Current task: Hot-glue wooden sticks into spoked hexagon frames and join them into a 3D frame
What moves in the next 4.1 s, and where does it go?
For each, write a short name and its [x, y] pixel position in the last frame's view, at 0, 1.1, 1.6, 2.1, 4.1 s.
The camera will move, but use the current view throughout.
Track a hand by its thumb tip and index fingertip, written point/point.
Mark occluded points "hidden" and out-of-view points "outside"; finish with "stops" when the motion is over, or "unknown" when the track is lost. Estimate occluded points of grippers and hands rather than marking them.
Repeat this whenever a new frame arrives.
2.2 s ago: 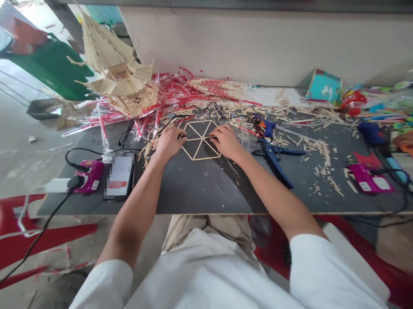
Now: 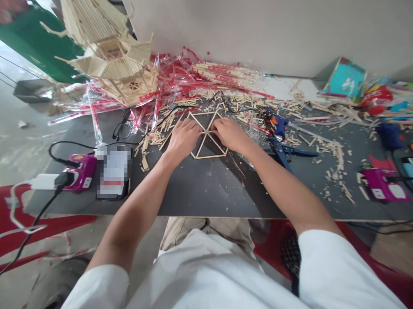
spoked hexagon stick frame: [206, 131] [206, 131] [205, 132] [206, 132] [206, 167]
left hand: [201, 132]/[201, 135] [198, 134]/[201, 135] [198, 133]/[201, 136] [199, 134]/[201, 134] [243, 148]/[246, 152]
right hand: [214, 130]/[212, 132] [234, 120]/[233, 119] [226, 131]/[229, 138] [231, 130]/[232, 141] [229, 139]/[226, 142]

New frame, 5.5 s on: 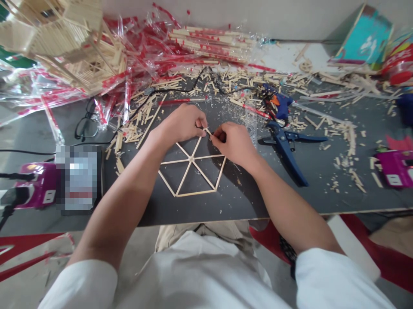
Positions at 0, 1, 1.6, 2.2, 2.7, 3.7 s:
red and clear plastic wrapper: [184, 101] [184, 101] [184, 101] [184, 101] [181, 101] [191, 86]
left hand: [203, 133]/[204, 128] [201, 134]/[203, 128] [202, 136]/[208, 134] [198, 137]/[210, 137] [199, 138]/[210, 137] [200, 139]/[207, 139]
right hand: [213, 138]/[216, 142] [212, 139]/[215, 142] [212, 138]/[214, 141] [216, 131]/[215, 134] [204, 103]/[199, 101] [211, 102]/[216, 100]

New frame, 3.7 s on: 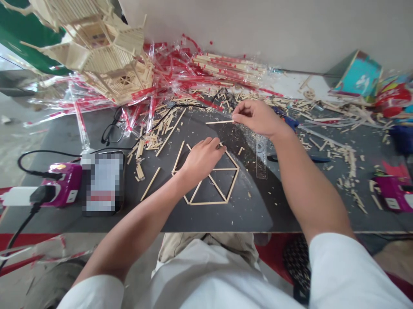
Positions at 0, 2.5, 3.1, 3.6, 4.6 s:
red and clear plastic wrapper: [214, 106] [236, 107] [226, 105] [221, 108] [220, 80]
left hand: [215, 152]/[221, 152] [210, 156]/[228, 152] [213, 155]/[229, 151] [216, 155]/[227, 154] [169, 80]/[171, 74]
right hand: [227, 120]/[232, 118] [259, 103]/[253, 110] [236, 121]/[232, 111] [235, 112]/[238, 115] [263, 92]/[266, 93]

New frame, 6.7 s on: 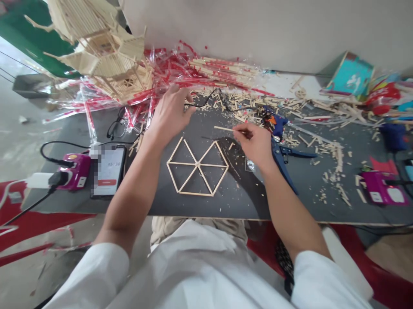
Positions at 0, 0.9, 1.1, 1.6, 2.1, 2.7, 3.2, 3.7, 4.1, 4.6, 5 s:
short wooden stick: [228, 130] [193, 103] [195, 106] [198, 112] [201, 118] [200, 130] [200, 140] stops
left hand: [194, 105]/[193, 102] [195, 108]/[191, 118] [182, 100]/[175, 109] [185, 104]/[178, 113] [201, 119]/[197, 126] [188, 122]/[192, 124] [183, 142]/[184, 138] [183, 142]/[185, 140] stops
right hand: [235, 131]/[232, 130] [275, 111]/[258, 117] [269, 115]/[261, 117] [271, 118]/[270, 121] [252, 123]/[245, 126] [208, 130]/[205, 133] [203, 141]/[203, 143] [202, 139]/[203, 143] [188, 153]/[194, 156] [191, 149]/[195, 156] [192, 150]/[195, 156]

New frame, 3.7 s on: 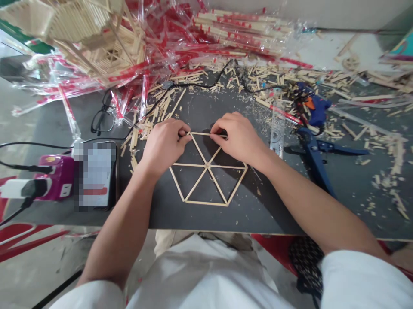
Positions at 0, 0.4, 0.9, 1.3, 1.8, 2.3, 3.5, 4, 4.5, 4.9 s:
left hand: [187, 137]/[190, 134] [188, 137]/[190, 135] [189, 137]/[190, 135] [189, 137]/[190, 136] [189, 137]/[190, 136] [188, 139]/[190, 135] [187, 137]/[189, 138] [203, 135]/[206, 133] [222, 134]/[222, 137] [226, 138]/[225, 136]
right hand: [211, 133]/[213, 138] [194, 151]/[202, 155] [198, 146]/[202, 155] [199, 147]/[202, 155] [196, 146]/[197, 148] [182, 167]/[178, 167] [184, 165]/[185, 167] [229, 143]/[227, 141] [234, 146]/[233, 146] [234, 145]/[233, 146]

